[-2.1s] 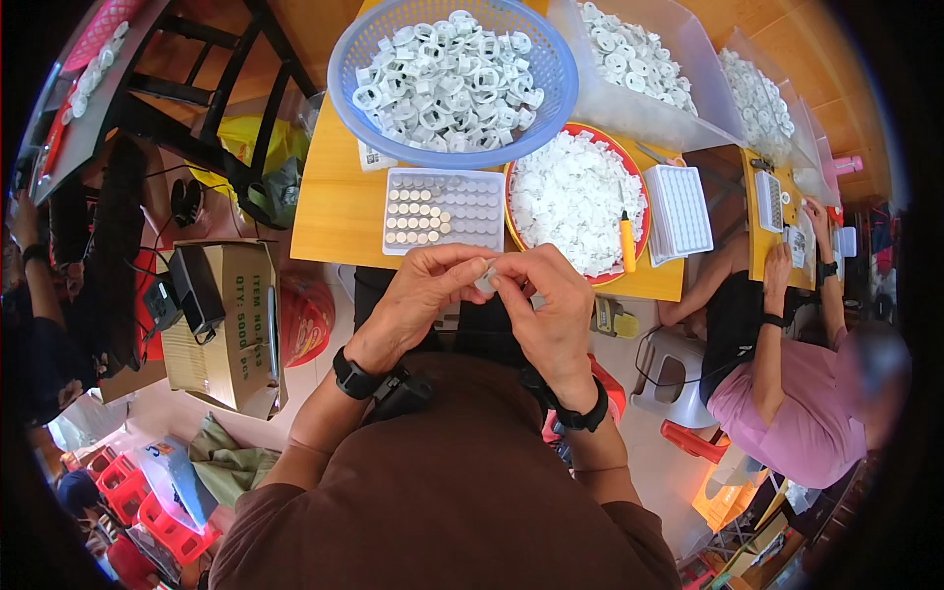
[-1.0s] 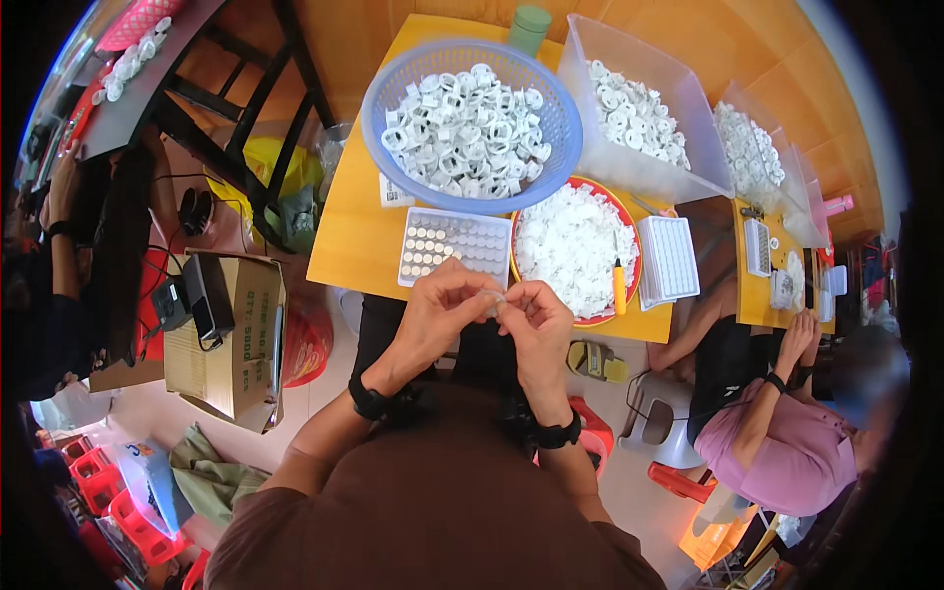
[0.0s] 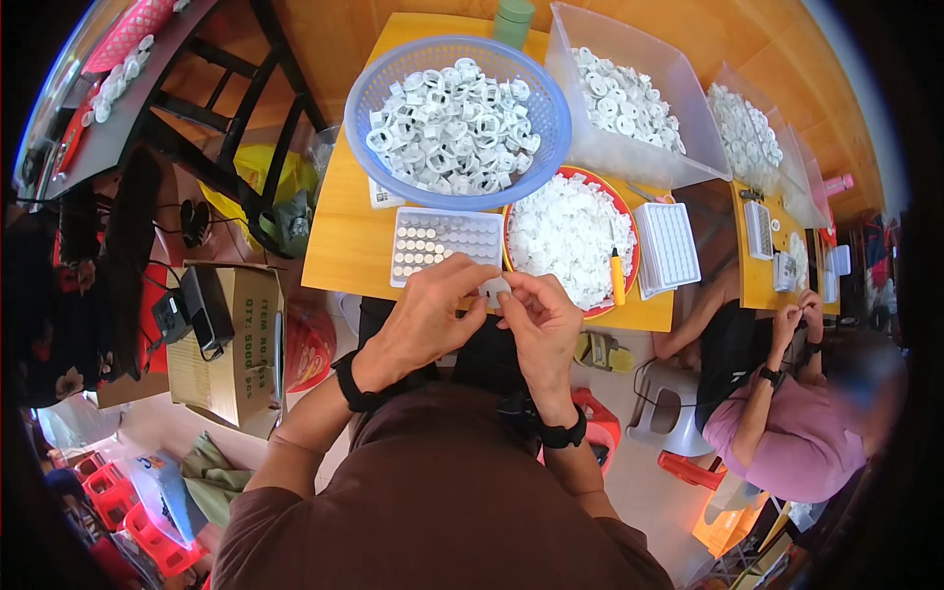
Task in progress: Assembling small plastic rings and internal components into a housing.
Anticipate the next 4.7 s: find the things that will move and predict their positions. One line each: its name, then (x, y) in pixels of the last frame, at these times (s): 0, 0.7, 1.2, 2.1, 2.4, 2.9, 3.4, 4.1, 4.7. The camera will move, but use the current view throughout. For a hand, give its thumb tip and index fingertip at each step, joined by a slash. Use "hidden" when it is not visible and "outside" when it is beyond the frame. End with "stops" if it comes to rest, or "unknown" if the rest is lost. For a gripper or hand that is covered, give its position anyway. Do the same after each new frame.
round white plastic housing: (496, 291) (498, 285) (477, 285) (481, 256) (483, 240) (468, 245) (474, 248) hidden hidden
left hand: (480, 300)/(495, 272) (484, 290)/(497, 269) (466, 287)/(479, 274) (469, 257)/(483, 240) (474, 254)/(482, 221) (458, 254)/(464, 235) (463, 251)/(470, 232) (435, 271)/(449, 261) (425, 279)/(442, 270)
right hand: (504, 295)/(506, 275) (502, 297)/(510, 280) (487, 296)/(496, 284) (490, 263)/(492, 252) (494, 248)/(501, 239) (478, 260)/(485, 252) (488, 265)/(493, 257) (556, 141)/(554, 130) (528, 163)/(521, 156)

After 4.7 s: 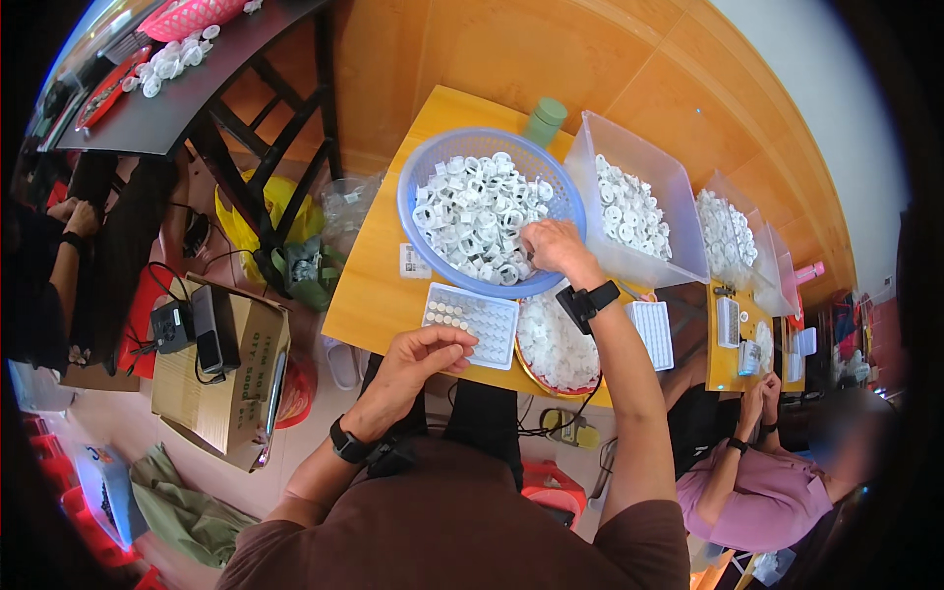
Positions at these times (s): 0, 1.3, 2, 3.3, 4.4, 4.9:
round white plastic housing: hidden (494, 322) (490, 376) (440, 350) (463, 360) (441, 344)
silver button battery: hidden hidden hidden (462, 334) (464, 362) hidden
left hand: (457, 349)/(470, 342) (486, 316)/(492, 305) (484, 363)/(496, 354) (424, 350)/(440, 332) (453, 364)/(462, 345) (429, 344)/(441, 329)
right hand: (539, 255)/(535, 248) (503, 327)/(498, 314) (510, 370)/(512, 362) (472, 342)/(479, 338) (476, 366)/(479, 358) (496, 344)/(497, 337)

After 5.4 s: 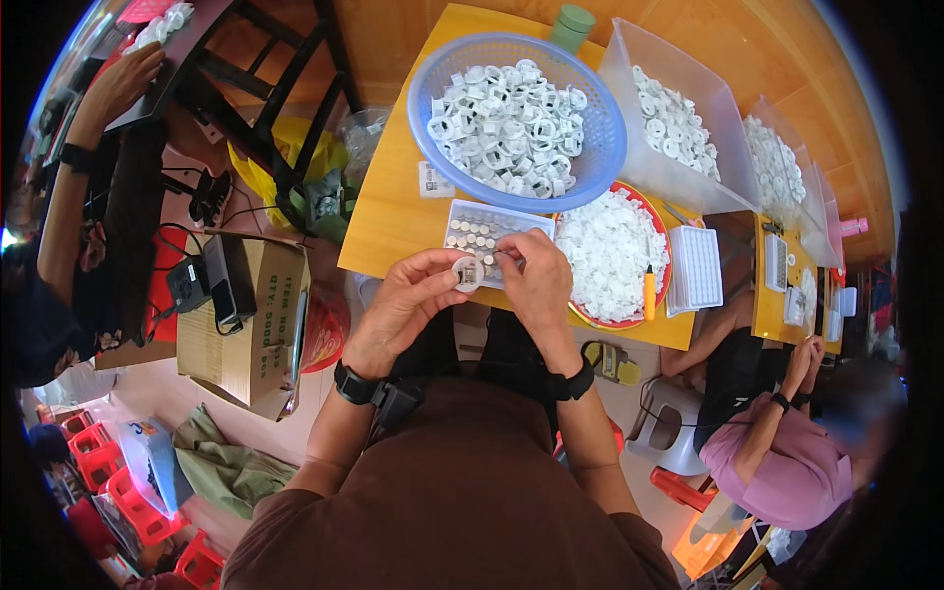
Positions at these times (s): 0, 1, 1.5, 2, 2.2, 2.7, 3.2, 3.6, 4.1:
round white plastic housing: (468, 273) (488, 285) (489, 287) (506, 288) (503, 293) (529, 300) (491, 291) (495, 304) (462, 290)
silver button battery: (488, 260) (492, 286) (494, 290) hidden hidden hidden hidden hidden hidden
left hand: (451, 274)/(464, 255) (473, 282)/(485, 265) (478, 283)/(490, 268) (495, 282)/(506, 269) (493, 289)/(507, 275) (519, 298)/(530, 287) (491, 287)/(505, 275) (482, 297)/(497, 286) (447, 282)/(464, 270)
right hand: (502, 255)/(505, 249) (505, 292)/(507, 280) (509, 291)/(510, 281) (519, 291)/(518, 280) (517, 295)/(521, 289) (532, 296)/(541, 294) (555, 496)/(545, 485) (505, 584)/(506, 568) (565, 265)/(565, 260)

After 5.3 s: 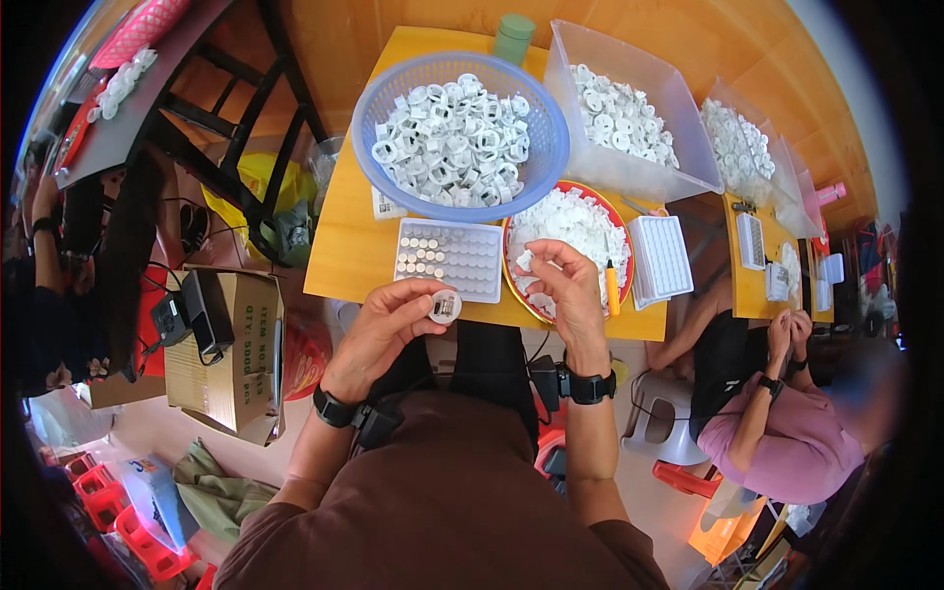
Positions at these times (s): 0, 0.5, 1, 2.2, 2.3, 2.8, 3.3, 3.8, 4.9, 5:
round white plastic housing: (444, 307) (452, 301) (451, 310) (463, 304) (466, 302) (475, 301) stops
small white plastic cover: (525, 260) (475, 298) (454, 306) hidden hidden hidden hidden hidden hidden hidden
left hand: (428, 298)/(447, 289) (433, 290)/(454, 282) (439, 299)/(457, 289) (453, 300)/(467, 289) (458, 299)/(470, 287) (471, 302)/(476, 293) (476, 309)/(482, 298) (471, 303)/(481, 290) (465, 307)/(478, 283) (464, 310)/(478, 286)
right hand: (531, 262)/(528, 246) (488, 298)/(489, 278) (469, 308)/(466, 292) (478, 308)/(485, 292) (477, 306)/(482, 294) (480, 303)/(483, 297) (485, 307)/(491, 303) (487, 307)/(493, 297) stops

